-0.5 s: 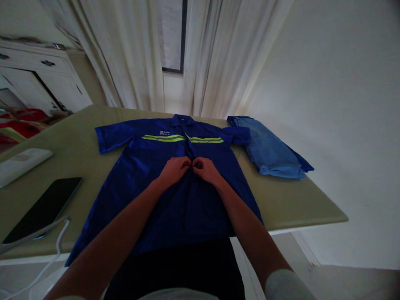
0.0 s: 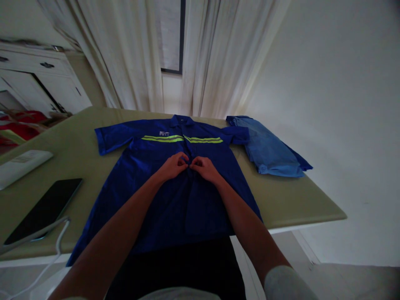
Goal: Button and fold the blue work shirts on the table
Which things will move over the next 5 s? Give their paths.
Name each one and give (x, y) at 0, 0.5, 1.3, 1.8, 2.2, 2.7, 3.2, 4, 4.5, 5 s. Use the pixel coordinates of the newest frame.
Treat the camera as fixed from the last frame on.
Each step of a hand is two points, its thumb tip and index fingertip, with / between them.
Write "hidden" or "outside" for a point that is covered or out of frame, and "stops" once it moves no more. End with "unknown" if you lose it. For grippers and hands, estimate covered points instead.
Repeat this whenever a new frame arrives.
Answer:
blue work shirt with neon stripes: (179, 179) (179, 179) (179, 179) (179, 166) stops
left hand: (187, 166)/(188, 161) (187, 169)/(189, 166) (190, 167)/(191, 160) (184, 152)/(188, 149) (181, 159)/(185, 156) (186, 181)/(184, 179) (184, 180)/(186, 178) (187, 179)/(186, 179) stops
right hand: (190, 166)/(191, 166) (190, 165)/(190, 167) (193, 166)/(191, 164) (190, 168)/(188, 166) (185, 180)/(191, 173) (193, 172)/(191, 172) (192, 175)/(193, 176) (192, 177)/(191, 176) (193, 175)/(193, 174) (191, 175)/(191, 177)

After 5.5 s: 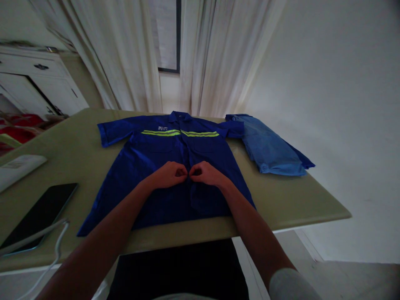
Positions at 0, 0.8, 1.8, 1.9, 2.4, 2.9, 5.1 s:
blue work shirt with neon stripes: (179, 167) (179, 167) (179, 166) (179, 166) (179, 166) (178, 164) (181, 189)
left hand: (187, 178)/(186, 179) (188, 178)/(185, 177) (185, 179)/(185, 177) (184, 178)/(185, 176) (188, 170)/(185, 176) (180, 169)/(183, 157) (192, 164)/(190, 153)
right hand: (191, 179)/(189, 178) (191, 179)/(189, 178) (188, 176)/(187, 175) (188, 175)/(187, 174) (192, 164)/(190, 163) (186, 171)/(183, 165) (260, 139)/(260, 140)

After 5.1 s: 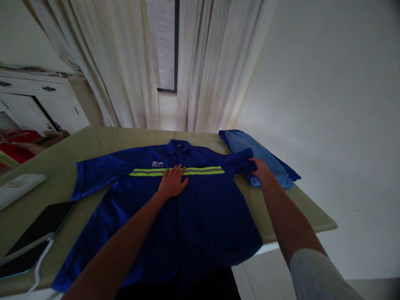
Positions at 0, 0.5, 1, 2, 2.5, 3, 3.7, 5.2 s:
left hand: (187, 179)/(185, 168) (187, 179)/(186, 168) (186, 180)/(186, 169) (182, 178)/(189, 180) (186, 184)/(192, 184) (188, 185)/(195, 184) (196, 196)/(197, 198) (181, 181)/(179, 175)
right hand: (250, 154)/(250, 154) (245, 147)/(246, 147) (209, 168)/(208, 163) (213, 182)/(212, 182) (189, 175)/(190, 166) (227, 199)/(216, 189) (239, 197)/(230, 194) (219, 188)/(217, 184)

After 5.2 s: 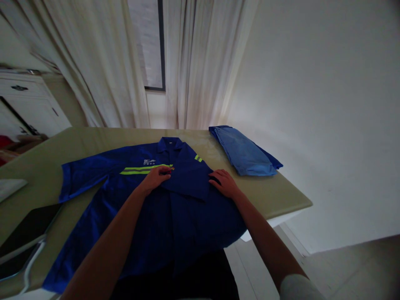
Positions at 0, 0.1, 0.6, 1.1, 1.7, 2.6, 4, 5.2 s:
left hand: (172, 176)/(171, 171) (172, 175)/(171, 171) (176, 170)/(174, 166) (190, 151)/(186, 147) (191, 152)/(186, 151) (188, 159)/(187, 151) (108, 146)/(100, 152) (117, 185)/(128, 167)
right hand: (210, 180)/(208, 177) (210, 179)/(208, 178) (211, 177)/(210, 177) (212, 176)/(210, 176) (210, 179)/(208, 171) (218, 177)/(209, 170) stops

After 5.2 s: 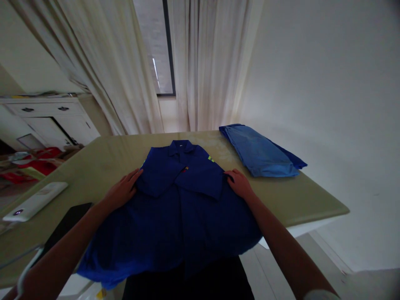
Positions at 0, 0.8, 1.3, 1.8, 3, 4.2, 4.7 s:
left hand: (134, 187)/(143, 171) (134, 188)/(147, 176) (150, 187)/(161, 175) (170, 163)/(171, 158) (166, 160)/(156, 151) (152, 157)/(155, 157) (163, 158)/(167, 157)
right hand: (229, 178)/(223, 173) (229, 178)/(223, 173) (229, 177)/(224, 174) (229, 178)/(224, 174) (186, 145)/(186, 141) (200, 155)/(199, 155) (200, 154)/(198, 155)

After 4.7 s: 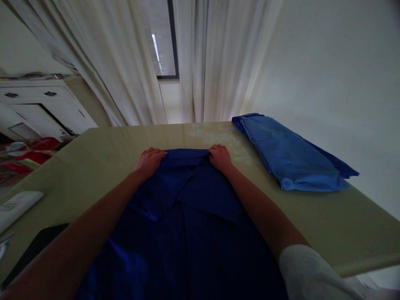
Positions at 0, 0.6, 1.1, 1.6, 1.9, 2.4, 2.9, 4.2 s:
blue work shirt with neon stripes: (186, 218) (185, 219) (184, 220) (180, 221) (179, 221) (181, 219) (178, 218) (179, 223)
left hand: (163, 158)/(169, 156) (151, 164)/(156, 155) (142, 200)/(152, 184) (113, 192)/(119, 186) (112, 192)/(123, 188) (143, 194)/(144, 178) (129, 196)/(131, 180) (146, 212)/(149, 190)

